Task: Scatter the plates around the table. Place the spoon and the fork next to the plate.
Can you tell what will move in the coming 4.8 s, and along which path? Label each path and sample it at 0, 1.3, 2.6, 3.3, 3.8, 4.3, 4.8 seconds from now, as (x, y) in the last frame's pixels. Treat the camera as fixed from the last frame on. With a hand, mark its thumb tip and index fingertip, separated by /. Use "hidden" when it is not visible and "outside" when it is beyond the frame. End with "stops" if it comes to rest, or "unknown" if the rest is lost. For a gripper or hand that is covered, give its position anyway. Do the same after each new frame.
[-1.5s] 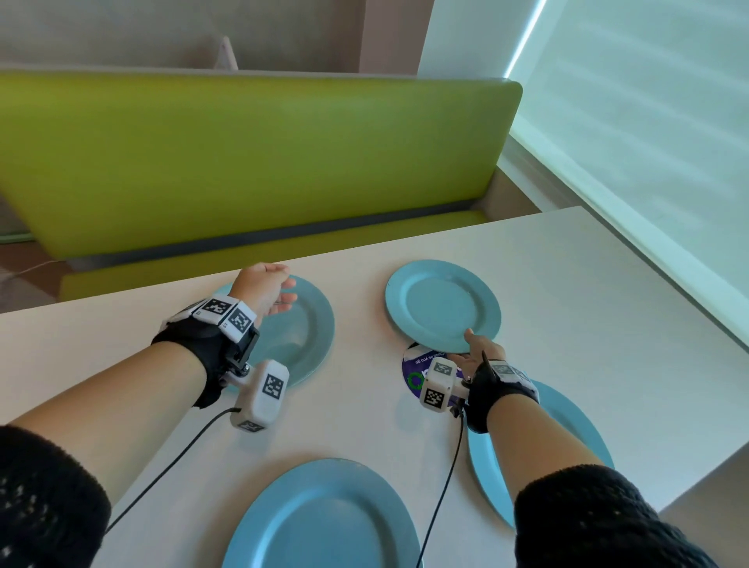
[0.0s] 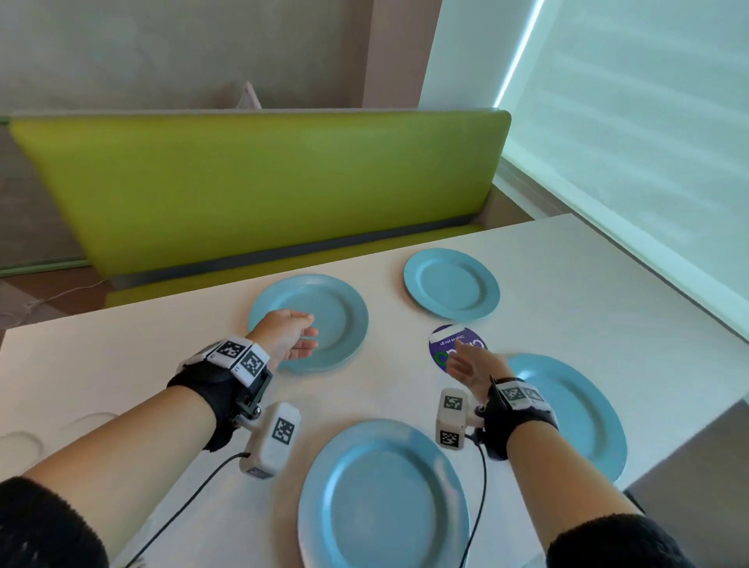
bunch of gold spoons and forks: hidden outside (275, 537) (370, 411) (375, 406) (379, 402) (398, 406)
gold spoon: hidden hidden hidden (473, 471) (455, 462) (449, 460) (453, 469)
left hand: (311, 316)/(312, 319) outside (289, 562)/(285, 565) (380, 422)/(379, 421) (388, 414)/(379, 405) (390, 408)/(386, 404) (409, 423)/(405, 409)
right hand: (454, 346)/(452, 353) outside (289, 538)/(287, 532) (469, 467)/(464, 468) (462, 456)/(458, 459) (455, 460)/(448, 460) (459, 433)/(459, 436)

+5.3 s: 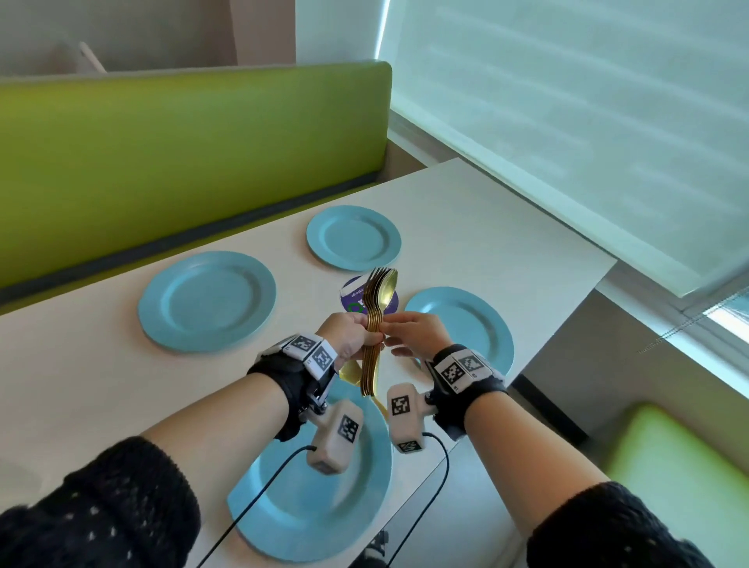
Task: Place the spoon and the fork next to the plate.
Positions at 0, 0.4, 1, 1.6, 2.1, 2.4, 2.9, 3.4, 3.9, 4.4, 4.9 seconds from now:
bunch of gold spoons and forks: (373, 328) (390, 285) (380, 284) (386, 284) (379, 285) (370, 295) (343, 305) (272, 246) (288, 240) (291, 242) (291, 247)
gold spoon: hidden (456, 286) (486, 302) stops
gold spoon: hidden hidden hidden hidden hidden hidden hidden (379, 230) (395, 213) (388, 218) (385, 215)
left hand: (379, 341)/(384, 332) (398, 292)/(399, 285) (391, 285)/(382, 279) (393, 286)/(396, 282) (389, 295)/(386, 289) (382, 302)/(382, 304) (357, 320)/(349, 319) (281, 251)/(280, 251) (292, 241)/(294, 240) (297, 243)/(298, 243) (296, 249)/(298, 249)
right hand: (381, 327)/(379, 327) (455, 285)/(450, 285) (492, 295)/(489, 302) (486, 301)/(487, 311) (462, 272)/(454, 273) (385, 292)/(377, 288) (353, 313)/(349, 314) (389, 228)/(390, 230) (408, 221)/(412, 225) (401, 228)/(404, 232) (390, 224)/(401, 229)

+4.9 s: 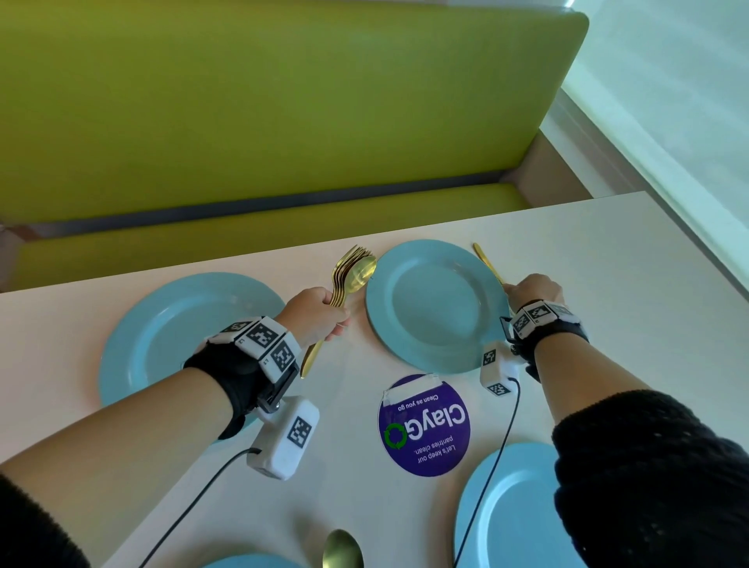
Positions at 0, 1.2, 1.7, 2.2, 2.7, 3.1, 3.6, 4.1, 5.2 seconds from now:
bunch of gold spoons and forks: (335, 306) (205, 315) (211, 308) (221, 299) (208, 298) (209, 299) (217, 318) (191, 292) (231, 293)
gold spoon: (499, 276) (506, 291) stops
gold spoon: hidden (320, 345) (319, 331) (305, 327) (298, 325) (297, 326) (301, 335) stops
gold fork: hidden hidden hidden hidden hidden hidden (236, 332) (324, 305) (352, 308)
left hand: (342, 311)/(344, 312) (217, 339)/(220, 354) (212, 314)/(227, 309) (221, 301)/(234, 294) (210, 298)/(222, 291) (206, 306)/(215, 292) (233, 336)/(233, 340) (200, 294)/(200, 297) (242, 294)/(248, 287)
right hand: (502, 288)/(516, 304) (330, 350)/(331, 352) (321, 333)/(334, 332) (317, 330)/(317, 334) (315, 328)/(313, 334) (297, 311)/(307, 321) (244, 319)/(240, 313) (324, 303)/(322, 310) (357, 315)/(370, 316)

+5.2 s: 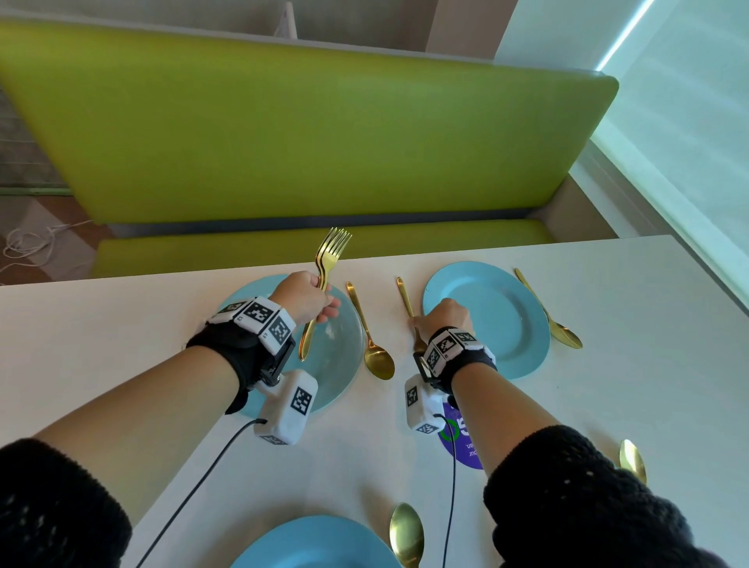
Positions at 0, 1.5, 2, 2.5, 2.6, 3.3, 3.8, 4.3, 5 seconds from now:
bunch of gold spoons and forks: (320, 290) (121, 408) (93, 325) (108, 322) (109, 325) (110, 332) (138, 348) (252, 501) hidden
gold fork: hidden (131, 441) (193, 381) (184, 370) (181, 366) (196, 353) (190, 367) stops
left hand: (329, 292)/(333, 287) (138, 442)/(142, 430) (95, 317)/(112, 323) (102, 319)/(124, 313) (102, 321)/(125, 313) (105, 327)/(127, 322) (136, 353)/(158, 339) (257, 520)/(275, 489) (460, 553)/(468, 537)
right hand: (414, 322)/(429, 323) (148, 443)/(150, 436) (204, 387)/(205, 395) (193, 383)/(204, 379) (190, 381)/(198, 378) (192, 354)/(224, 349) (143, 352)/(166, 378) (263, 498)/(258, 498) outside

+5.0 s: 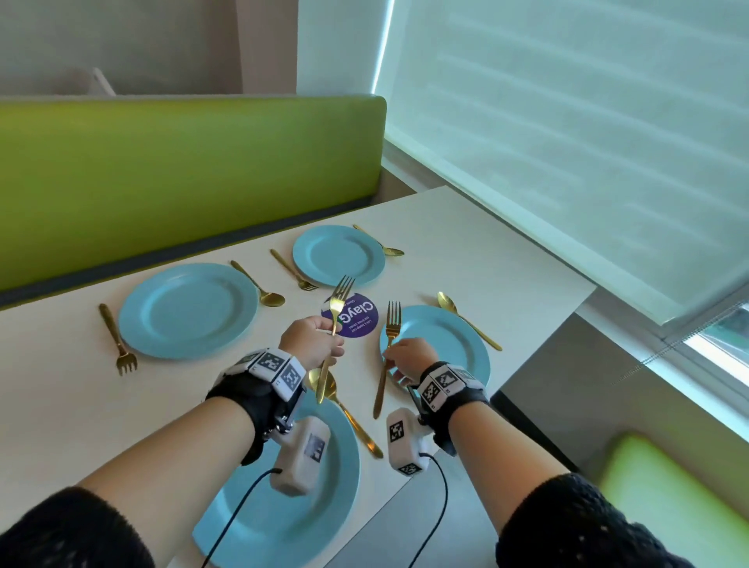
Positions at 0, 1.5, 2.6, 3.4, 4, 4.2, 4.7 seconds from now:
gold fork: (387, 356) (380, 376) (388, 384) stops
gold fork: (331, 337) (316, 340) (234, 421) (178, 522) (196, 498) (197, 496) (195, 491)
left hand: (339, 340)/(341, 331) (323, 342)/(328, 333) (228, 412)/(236, 415) (48, 549)/(42, 553) (50, 550)/(47, 554) (48, 565)/(61, 556) outside
right hand: (388, 354)/(382, 363) (393, 377)/(400, 367) (223, 432)/(222, 447) (150, 564)/(162, 552) (180, 529)/(207, 512) (183, 528)/(211, 510) outside/(170, 550)

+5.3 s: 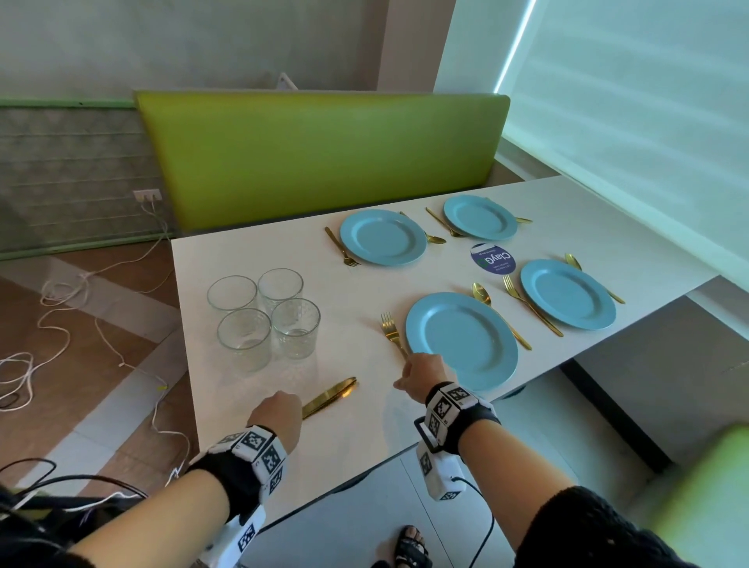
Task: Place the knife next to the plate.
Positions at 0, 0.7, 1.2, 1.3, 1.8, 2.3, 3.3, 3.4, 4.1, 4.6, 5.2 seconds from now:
bunch of gold knives: (307, 409) (354, 378) (366, 367) (363, 369) (340, 336) (346, 331) (347, 333) (347, 334) (349, 337) (368, 324) (447, 309)
gold knife: hidden hidden hidden (372, 368) (385, 364) (387, 354) (391, 353) (390, 353) (393, 354) (411, 361) (411, 361)
left hand: (282, 414)/(285, 412) (358, 384)/(357, 389) (367, 377)/(370, 377) (368, 375)/(371, 375) (342, 346)/(343, 352) (347, 344)/(352, 348) (350, 347)/(353, 350) (351, 347)/(354, 350) (354, 349)/(357, 353) (371, 337)/(376, 342) (445, 326)/(448, 325)
right hand: (395, 380)/(409, 373) (360, 374)/(366, 388) (366, 369)/(372, 377) (367, 367)/(372, 376) (391, 373)/(393, 374) (399, 363)/(395, 362) (399, 361)/(400, 361) (401, 361)/(400, 361) (404, 362)/(404, 363) (409, 328)/(412, 333) (433, 309)/(443, 325)

